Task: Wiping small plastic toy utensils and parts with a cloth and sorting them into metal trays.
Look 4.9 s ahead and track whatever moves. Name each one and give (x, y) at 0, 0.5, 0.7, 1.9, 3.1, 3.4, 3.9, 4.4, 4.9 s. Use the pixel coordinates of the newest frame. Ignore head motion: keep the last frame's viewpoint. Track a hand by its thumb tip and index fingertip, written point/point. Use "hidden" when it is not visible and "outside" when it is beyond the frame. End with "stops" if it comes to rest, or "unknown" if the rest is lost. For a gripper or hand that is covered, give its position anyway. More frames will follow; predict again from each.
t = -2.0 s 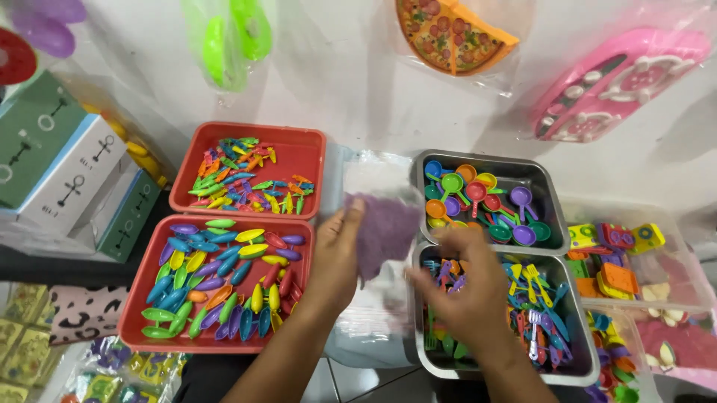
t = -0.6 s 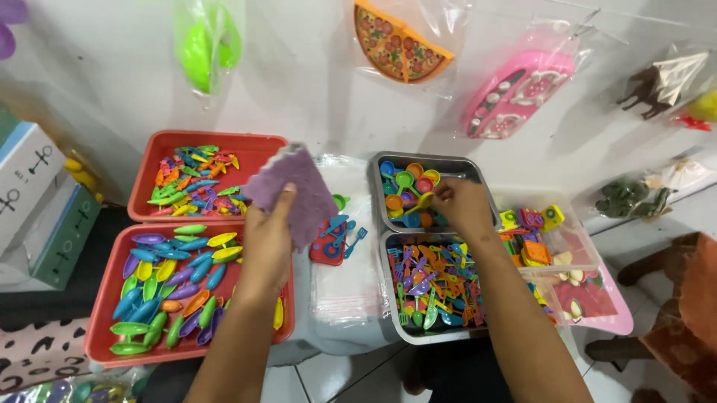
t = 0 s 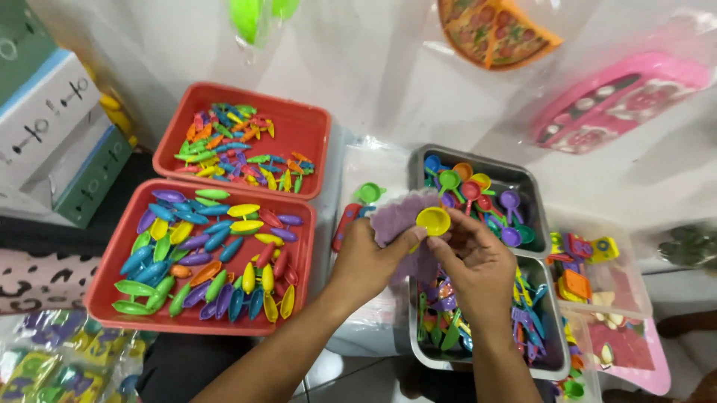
purple cloth: (401, 224) (407, 216) (407, 219) (436, 255) (432, 233) (424, 232) (365, 213) (256, 202) (370, 218)
yellow toy pan: (434, 221) (452, 227) (476, 236) hidden (442, 236) (438, 227) (431, 212) (365, 209) (365, 209)
left hand: (430, 232)/(414, 246) (433, 227)/(415, 217) (425, 223)/(410, 221) (409, 258)/(423, 246) (428, 248)/(440, 226) (402, 246)/(412, 228) (350, 223)/(353, 230) (137, 136)/(269, 155) (368, 256)/(379, 254)
right hand: (430, 239)/(441, 217) (458, 224)/(454, 211) (483, 226)/(470, 213) (444, 278)/(444, 273) (444, 273)/(448, 251) (440, 270)/(440, 267) (430, 247)/(424, 250) (378, 213)/(391, 199) (369, 292)/(360, 224)

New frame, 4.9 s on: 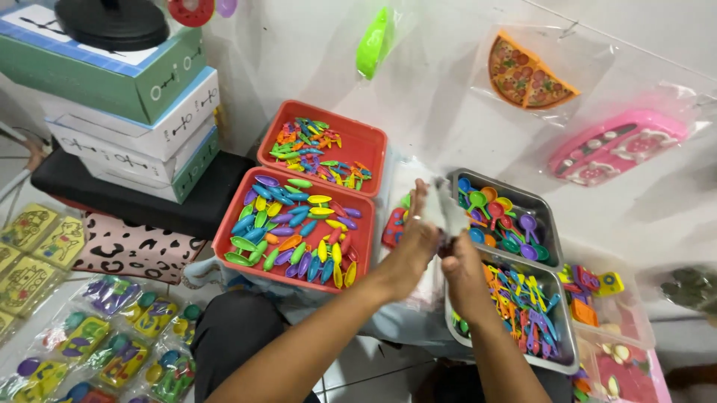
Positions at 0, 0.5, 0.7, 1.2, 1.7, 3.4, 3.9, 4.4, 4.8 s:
purple cloth: (444, 210) (478, 257) (482, 265) (498, 264) (507, 247) (525, 234) (518, 233) (506, 239) (501, 251)
left hand: (443, 235)/(444, 241) (399, 211)/(411, 191) (354, 177)/(359, 170) (360, 163)/(356, 162) (480, 238)/(480, 227) unknown
right hand: (446, 257)/(430, 219) (499, 248)/(490, 244) (499, 255)/(491, 251) (515, 253)/(505, 249) (519, 245)/(516, 251) (540, 228)/(538, 220) (529, 229)/(527, 217) (515, 238)/(515, 227) (504, 246)/(508, 240)

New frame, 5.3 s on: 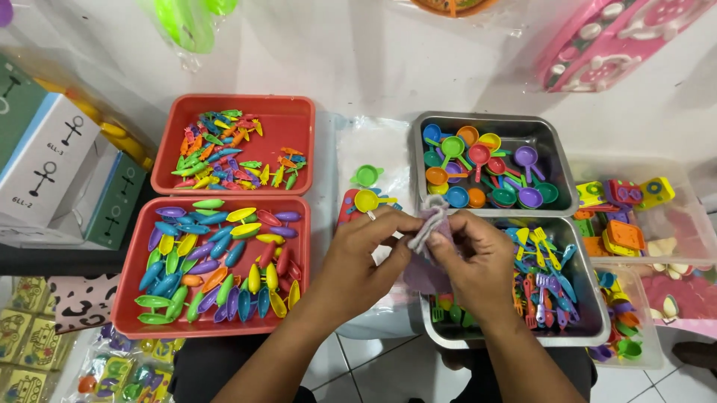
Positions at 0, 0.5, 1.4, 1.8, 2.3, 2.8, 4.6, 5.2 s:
purple cloth: (429, 244) (436, 251) (425, 240) (437, 250) (432, 261) (496, 217) (501, 211) (499, 212)
small blue toy piece: hidden hidden (424, 220) (444, 223) (441, 236) hidden (341, 189) (341, 189)
left hand: (410, 238)/(428, 228) (428, 256)/(430, 225) (419, 237)/(415, 217) (416, 241)/(421, 210) (423, 243)/(424, 224) (366, 214)/(366, 194) outside (200, 214)/(204, 191)
right hand: (425, 236)/(430, 244) (439, 226)/(433, 245) (427, 239)/(428, 228) (435, 238)/(447, 236) (421, 256)/(441, 255) (555, 192)/(516, 182) (519, 207)/(511, 184) (517, 210)/(509, 188)

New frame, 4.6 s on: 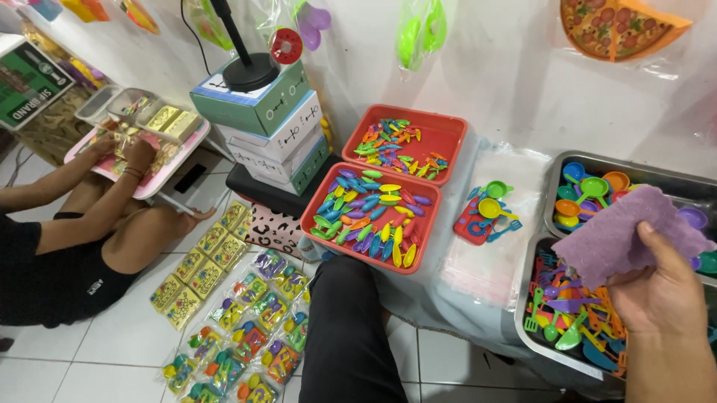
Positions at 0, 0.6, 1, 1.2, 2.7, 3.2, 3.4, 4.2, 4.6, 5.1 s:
purple cloth: (627, 235) (624, 235) (625, 232) (608, 228) (541, 242) (538, 248) (538, 252) (532, 259) (539, 255) (544, 256)
green toy vegetable piece: hidden hidden (413, 172) (486, 196) hidden hidden hidden hidden hidden (530, 228)
left hand: outside (369, 180)/(376, 165) (398, 182)/(395, 167) (478, 211)/(482, 181) (514, 232)/(525, 230) (522, 245)/(528, 235) (525, 247)/(530, 238) (527, 243)/(532, 239) (527, 232)/(549, 225) (523, 239)/(530, 220)
right hand: (647, 232)/(647, 214) (644, 234)/(643, 216) (659, 231)/(652, 212) (632, 226)/(638, 209) (546, 259)/(547, 237) (535, 264)/(537, 246) (540, 268)/(539, 247) (531, 256)/(533, 241) (554, 245)/(542, 236) (549, 249)/(547, 236)

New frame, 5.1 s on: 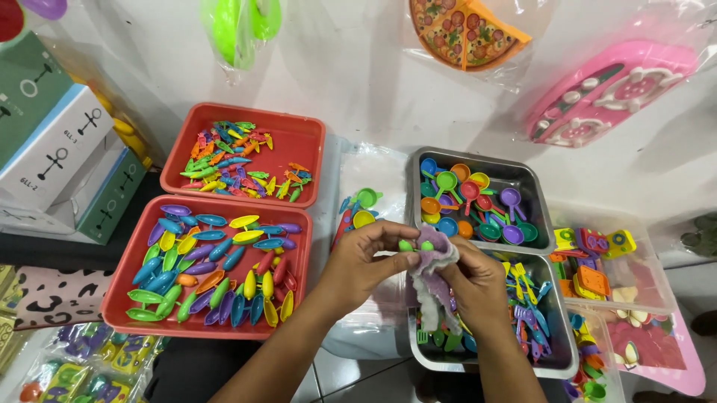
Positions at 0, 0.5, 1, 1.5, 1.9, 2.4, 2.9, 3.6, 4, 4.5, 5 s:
purple cloth: (434, 274) (454, 258) (440, 260) (440, 274) (436, 275) (439, 273) (438, 261) (502, 235) (471, 248) (435, 284) (486, 224)
green toy vegetable piece: (416, 245) (411, 233) (449, 233) (450, 250) (435, 253) (439, 242) (434, 229) hidden hidden hidden hidden
left hand: (414, 265)/(417, 239) (402, 242)/(401, 224) (421, 258)/(433, 236) (423, 270)/(438, 251) (419, 277)/(431, 268) (423, 269)/(430, 257) (428, 254)/(421, 244) (382, 236)/(377, 223) (489, 261)/(482, 242) (443, 284)/(431, 281) (357, 261)/(355, 257)
right hand: (434, 262)/(429, 247) (481, 236)/(459, 228) (442, 254)/(448, 234) (435, 270)/(443, 250) (430, 275)/(446, 256) (441, 262)/(439, 250) (444, 250)/(444, 246) (542, 213)/(521, 214) (492, 236)/(488, 237) (463, 270)/(459, 257) (498, 207)/(497, 195)

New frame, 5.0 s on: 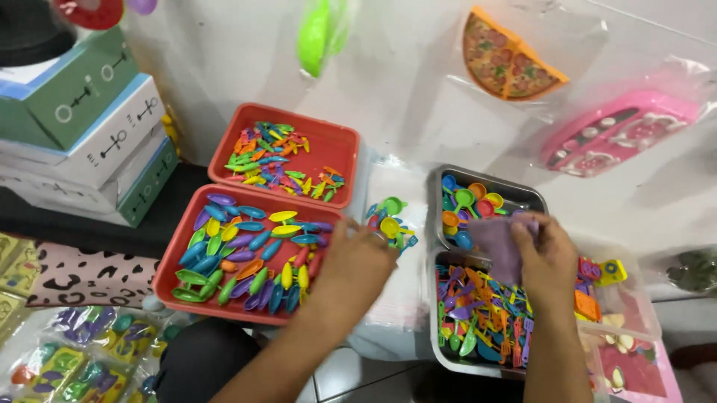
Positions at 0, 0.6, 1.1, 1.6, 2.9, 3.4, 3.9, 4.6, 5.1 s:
purple cloth: (501, 244) (432, 170) stops
yellow toy pan: (390, 227) (390, 227) (391, 223) (430, 222) (430, 222) (430, 222) (430, 222) (430, 222) hidden
clear plastic bag: hidden hidden hidden (380, 278) (408, 249) (381, 258) (400, 250) (405, 250) (389, 230)
red toy stove: (380, 240) (380, 240) (379, 227) (379, 215) hidden (386, 206) stops
left hand: (392, 264)/(389, 261) (389, 314)/(390, 308) (379, 251)/(378, 237) (373, 246)/(374, 231) (381, 232)/(388, 227) (360, 221)/(372, 218) (407, 232)/(414, 211) (409, 226)/(414, 219) (359, 206)/(367, 204)
right hand: (517, 228)/(517, 218) (449, 188)/(465, 162) (390, 262)/(398, 254) (384, 285)/(385, 270) (392, 240)/(396, 236) (416, 262)/(372, 253) (426, 269)/(429, 265) (416, 280)/(426, 235) (403, 253)/(411, 210)

